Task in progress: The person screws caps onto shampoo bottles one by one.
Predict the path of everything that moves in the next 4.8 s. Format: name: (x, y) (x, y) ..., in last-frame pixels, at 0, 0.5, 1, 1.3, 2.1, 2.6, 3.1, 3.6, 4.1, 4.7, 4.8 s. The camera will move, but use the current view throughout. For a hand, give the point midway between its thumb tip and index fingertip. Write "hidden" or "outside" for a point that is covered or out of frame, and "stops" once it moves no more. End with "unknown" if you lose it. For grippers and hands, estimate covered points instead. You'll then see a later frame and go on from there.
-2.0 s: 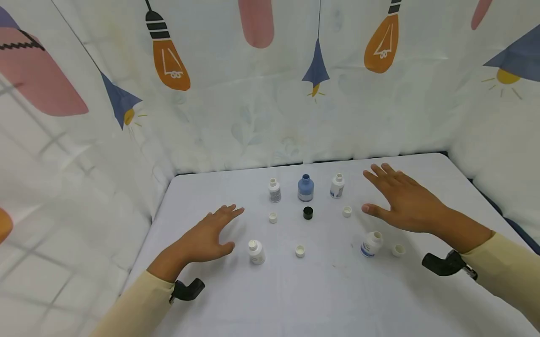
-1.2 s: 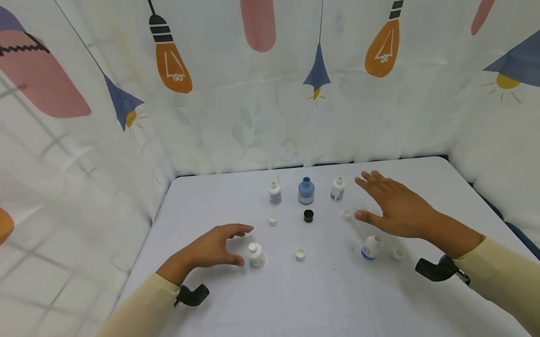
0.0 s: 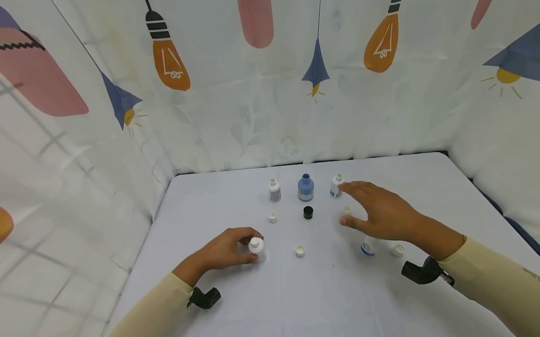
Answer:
right hand: (333, 205) (325, 213) (314, 218) (312, 222) (302, 231) (296, 237) (293, 242) (291, 247) (292, 253) stops

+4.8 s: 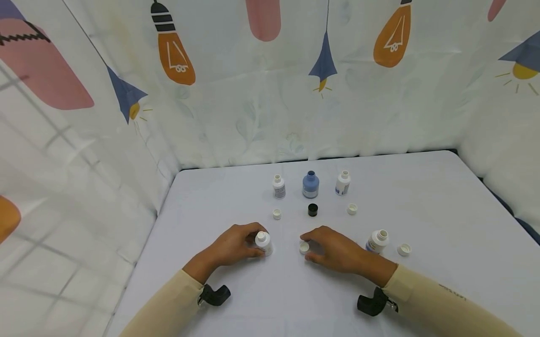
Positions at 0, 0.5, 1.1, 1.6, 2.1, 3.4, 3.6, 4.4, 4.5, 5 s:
white screw cap: (304, 248) (304, 247) (304, 247) (305, 244) (303, 239) (294, 233) (292, 233) (285, 232) (284, 232) (280, 233)
right hand: (296, 252) (297, 251) (297, 252) (298, 248) (295, 242) (286, 239) (284, 238) (277, 237) (276, 237) (272, 238)

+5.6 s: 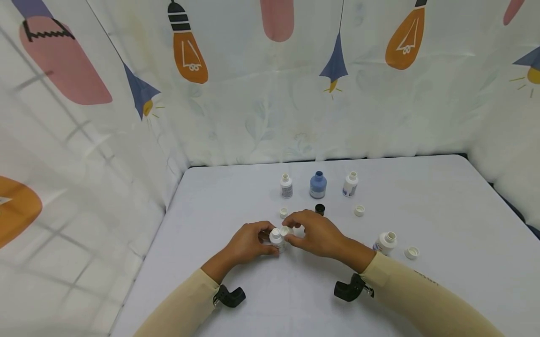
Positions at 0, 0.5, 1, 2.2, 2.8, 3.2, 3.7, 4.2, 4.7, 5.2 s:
right hand: (277, 236) (276, 234) (274, 232) (264, 234) stops

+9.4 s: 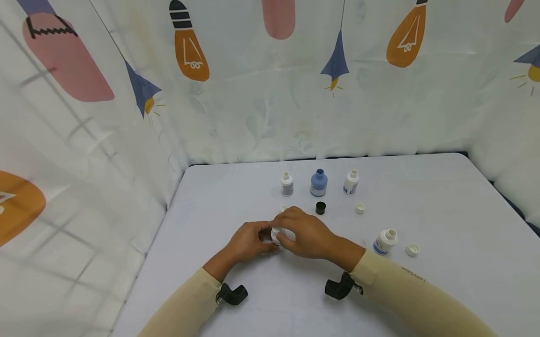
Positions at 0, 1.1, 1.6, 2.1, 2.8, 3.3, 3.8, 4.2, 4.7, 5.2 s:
small white plastic bottle: (278, 239) (278, 239) (278, 239) (278, 238) (278, 239) (278, 239) (275, 232) (271, 224) (264, 218) (256, 212)
white screw cap: (275, 229) (276, 228) (277, 228) (276, 228) (277, 229) (277, 229) (271, 221) (267, 213) (260, 208) (253, 201)
left hand: (272, 242) (272, 241) (272, 245) (271, 243) (272, 244) (272, 243) (266, 237) (261, 229) (254, 224) (248, 217)
right hand: (265, 233) (266, 233) (268, 233) (267, 232) (268, 233) (269, 233) (276, 228) (283, 226) (293, 226) (301, 223)

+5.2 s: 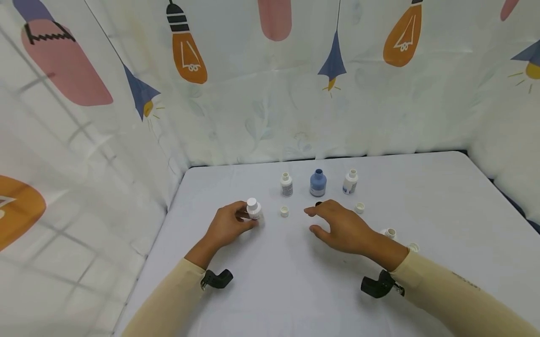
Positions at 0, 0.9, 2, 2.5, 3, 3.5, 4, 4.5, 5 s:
small white plastic bottle: (256, 213) (246, 202) (240, 195) (238, 191) (237, 188) stops
white screw cap: (252, 202) (243, 192) (237, 184) (235, 182) (233, 178) stops
left hand: (247, 218) (238, 208) (231, 199) (229, 195) (227, 193) (226, 191) (227, 190) (227, 190) (223, 191)
right hand: (300, 224) (316, 219) (336, 213) (344, 211) (351, 209) (359, 207) (365, 206) (367, 206) (373, 205)

